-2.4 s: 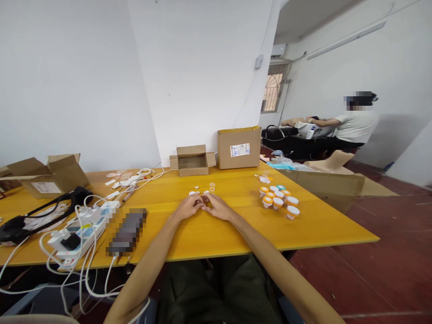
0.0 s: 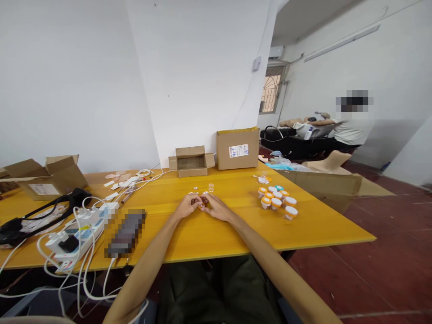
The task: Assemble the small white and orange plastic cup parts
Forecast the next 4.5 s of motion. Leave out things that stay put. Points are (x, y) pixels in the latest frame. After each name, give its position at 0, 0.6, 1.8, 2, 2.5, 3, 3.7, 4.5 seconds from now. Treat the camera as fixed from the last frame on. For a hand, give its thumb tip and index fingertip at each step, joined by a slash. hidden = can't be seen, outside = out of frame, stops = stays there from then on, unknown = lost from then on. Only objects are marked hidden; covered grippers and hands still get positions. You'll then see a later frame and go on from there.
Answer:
left hand: (202, 203)/(201, 207) (200, 205)/(201, 209) (200, 206)/(200, 209) (201, 207)/(201, 209) (198, 208)/(200, 209) (198, 208)/(200, 208) (198, 205)/(198, 205) (192, 200)/(195, 195)
right hand: (200, 210)/(198, 203) (200, 210)/(197, 203) (200, 210)/(197, 203) (200, 210)/(197, 203) (200, 210)/(197, 203) (200, 211)/(199, 202) (202, 207)/(199, 202) (211, 199)/(205, 197)

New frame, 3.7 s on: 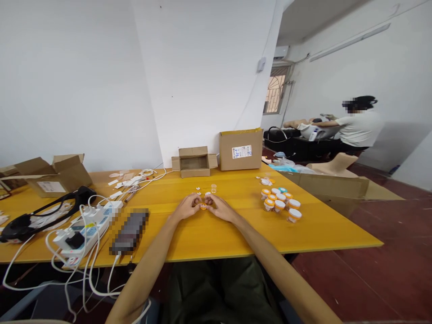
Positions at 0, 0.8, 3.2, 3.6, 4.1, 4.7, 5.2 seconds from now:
round white plastic lid: (194, 196) (194, 197) (203, 200) (204, 199) (206, 200) (204, 201) (203, 203)
left hand: (200, 206)/(200, 205) (194, 200)/(197, 195) (189, 208)/(191, 205) (204, 200)/(205, 201) (206, 210)/(206, 201) stops
right hand: (204, 207)/(202, 202) (213, 200)/(208, 197) (203, 199)/(203, 201) (203, 199)/(203, 200) (204, 199)/(206, 202) (203, 201)/(204, 204) (202, 206)/(203, 207)

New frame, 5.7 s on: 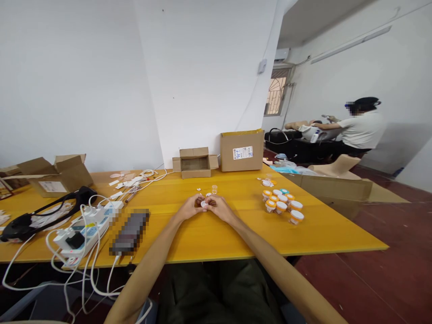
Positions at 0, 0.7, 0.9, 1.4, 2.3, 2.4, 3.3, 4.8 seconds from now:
white plastic cup insert: (209, 194) (209, 194) (209, 194) (209, 194) (208, 195) (208, 194) hidden (193, 192)
left hand: (209, 210)/(207, 202) (208, 210)/(207, 202) (209, 210)/(207, 202) (208, 209)/(206, 202) (205, 210)/(203, 199) (205, 210)/(202, 199) (207, 205)/(204, 201) (196, 192)/(194, 195)
right hand: (203, 207)/(203, 207) (203, 208)/(203, 204) (202, 209)/(202, 204) (200, 209)/(201, 205) (209, 199)/(205, 197) (207, 198)/(204, 198) (207, 192)/(203, 194) (202, 197)/(198, 196)

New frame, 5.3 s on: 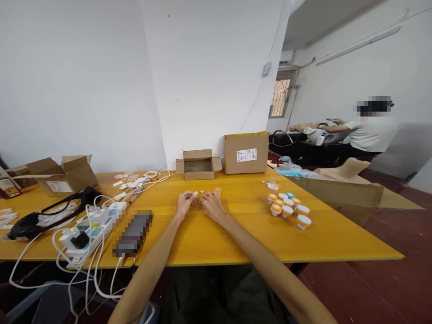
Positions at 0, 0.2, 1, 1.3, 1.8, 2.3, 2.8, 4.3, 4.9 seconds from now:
white plastic cup insert: (195, 193) (198, 194) (202, 198) stops
left hand: (199, 195)/(195, 196) (201, 196)/(198, 198) (205, 200)/(202, 201) stops
right hand: (202, 204)/(198, 207) (202, 200)/(199, 203) (203, 198)/(202, 199) (203, 198)/(202, 199) (203, 198)/(201, 201) (203, 199)/(202, 200) (204, 199)/(204, 200) (204, 199)/(205, 198) (203, 199)/(201, 199)

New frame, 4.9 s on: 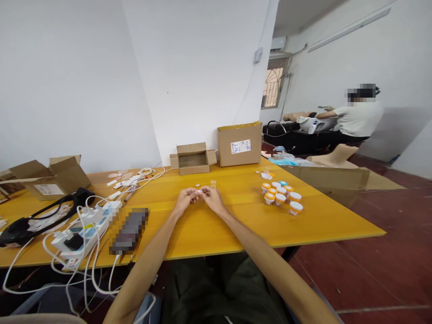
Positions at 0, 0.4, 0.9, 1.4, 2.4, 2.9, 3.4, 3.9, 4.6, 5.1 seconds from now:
white plastic cup insert: (199, 192) (199, 192) (196, 190) (189, 187) (197, 192) (198, 192) (198, 193) (199, 193) (200, 193) (203, 190)
left hand: (200, 192)/(198, 195) (202, 192)/(199, 195) (198, 192)/(200, 195) (192, 186)/(191, 191) (200, 193)/(199, 196) (200, 195)/(201, 197) stops

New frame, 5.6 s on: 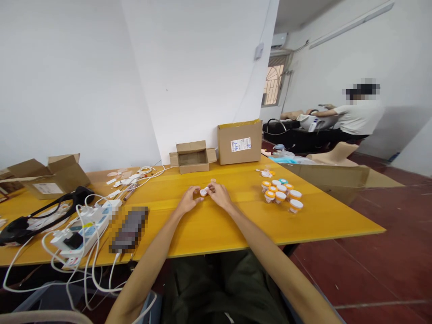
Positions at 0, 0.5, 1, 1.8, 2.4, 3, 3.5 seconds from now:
clear plastic cap: (213, 181) (213, 181) (213, 181) (213, 181) (209, 183) (205, 186) (202, 192)
right hand: (205, 191)/(203, 190) (202, 193)/(198, 194) (200, 193)/(197, 194) (200, 193)/(198, 195) (210, 184)/(206, 177) (205, 184)/(202, 183) (200, 194)/(196, 192)

